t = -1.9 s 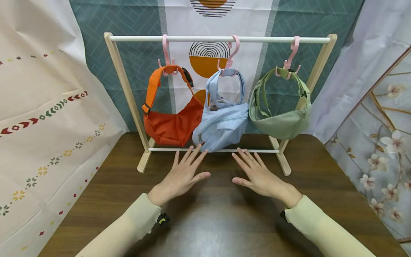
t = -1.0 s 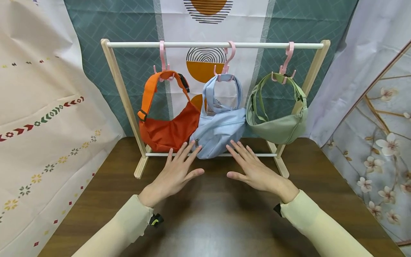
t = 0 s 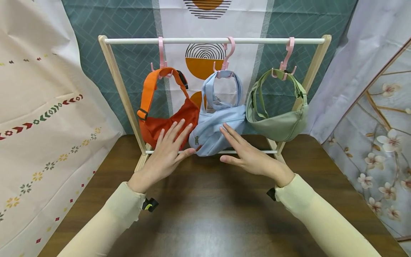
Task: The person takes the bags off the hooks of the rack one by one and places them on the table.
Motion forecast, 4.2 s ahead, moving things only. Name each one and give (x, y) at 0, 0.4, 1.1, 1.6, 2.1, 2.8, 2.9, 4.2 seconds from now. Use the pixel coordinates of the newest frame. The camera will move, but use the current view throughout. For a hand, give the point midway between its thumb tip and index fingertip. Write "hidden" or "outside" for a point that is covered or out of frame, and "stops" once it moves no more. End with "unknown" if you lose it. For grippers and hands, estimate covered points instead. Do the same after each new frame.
right hand: (219, 142) (214, 137) (210, 130) (206, 127) (200, 125) (199, 122) (198, 121) (175, 98)

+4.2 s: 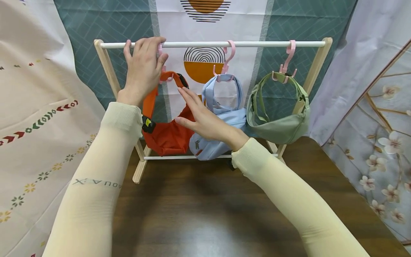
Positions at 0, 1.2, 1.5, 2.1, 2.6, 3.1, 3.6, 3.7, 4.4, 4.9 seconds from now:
orange waist bag: (171, 136) (167, 140) (170, 132) (169, 147) (172, 150) (173, 152) (175, 152) (174, 153) (163, 160) (148, 165)
left hand: (164, 45) (163, 46) (163, 46) (163, 46) (162, 44) (162, 85) (150, 105) (147, 104) (148, 93) (140, 92)
right hand: (175, 103) (174, 77) (170, 72) (165, 77) (165, 84) (168, 85) (174, 87) (177, 88) (180, 122) (176, 152)

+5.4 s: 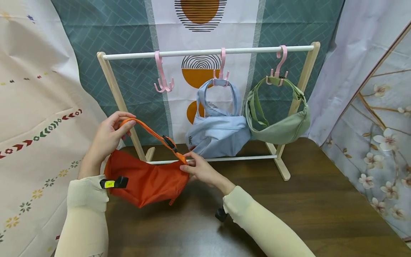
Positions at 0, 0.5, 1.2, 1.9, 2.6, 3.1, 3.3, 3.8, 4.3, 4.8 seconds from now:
orange waist bag: (146, 181) (145, 183) (144, 184) (148, 185) (154, 184) (155, 184) (154, 184) (154, 181) (136, 183) (136, 183)
left hand: (133, 120) (131, 134) (131, 142) (137, 152) (137, 162) (138, 166) (138, 165) (137, 161) (146, 152) (157, 144)
right hand: (178, 163) (177, 168) (177, 171) (180, 172) (182, 174) (182, 176) (182, 176) (188, 171) (192, 161) (203, 147)

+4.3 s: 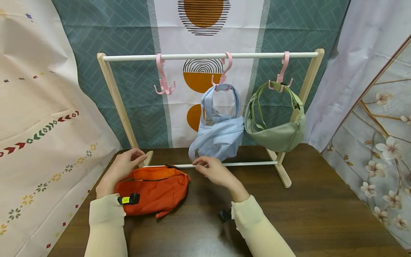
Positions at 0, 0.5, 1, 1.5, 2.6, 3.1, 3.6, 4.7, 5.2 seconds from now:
left hand: (144, 156) (156, 148) (170, 144) (179, 147) (186, 144) (192, 137) (199, 122) (209, 94) (211, 91)
right hand: (192, 167) (205, 152) (215, 144) (229, 137) (246, 100) (243, 82) (234, 66) (220, 57) (220, 58)

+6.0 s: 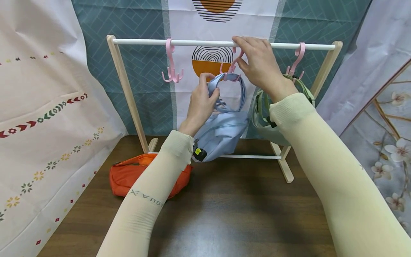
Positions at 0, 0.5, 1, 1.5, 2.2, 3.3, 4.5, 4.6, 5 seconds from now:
light blue bag: (222, 133) (219, 133) (217, 130) (217, 130) (213, 133) (211, 137) (232, 140) (233, 141) (234, 147)
left hand: (214, 82) (218, 77) (223, 68) (220, 66) (213, 70) (208, 71) (203, 122) (204, 125) (205, 127)
right hand: (233, 48) (234, 47) (234, 47) (234, 47) (248, 55) (228, 128) (247, 116) (247, 117) (250, 126)

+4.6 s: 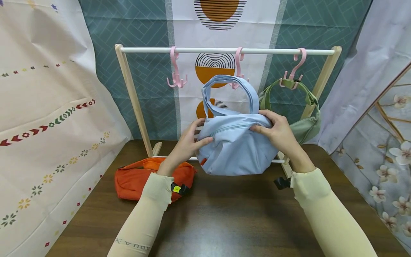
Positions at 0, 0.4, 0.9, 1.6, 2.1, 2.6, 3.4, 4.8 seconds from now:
light blue bag: (236, 143) (237, 150) (236, 159) (233, 164) (232, 167) stops
left hand: (207, 128) (208, 130) (209, 139) (207, 145) (209, 150) (208, 156) (206, 159) (205, 159)
right hand: (250, 121) (252, 129) (256, 140) (252, 145) (249, 149) (249, 150) (253, 152) (255, 163)

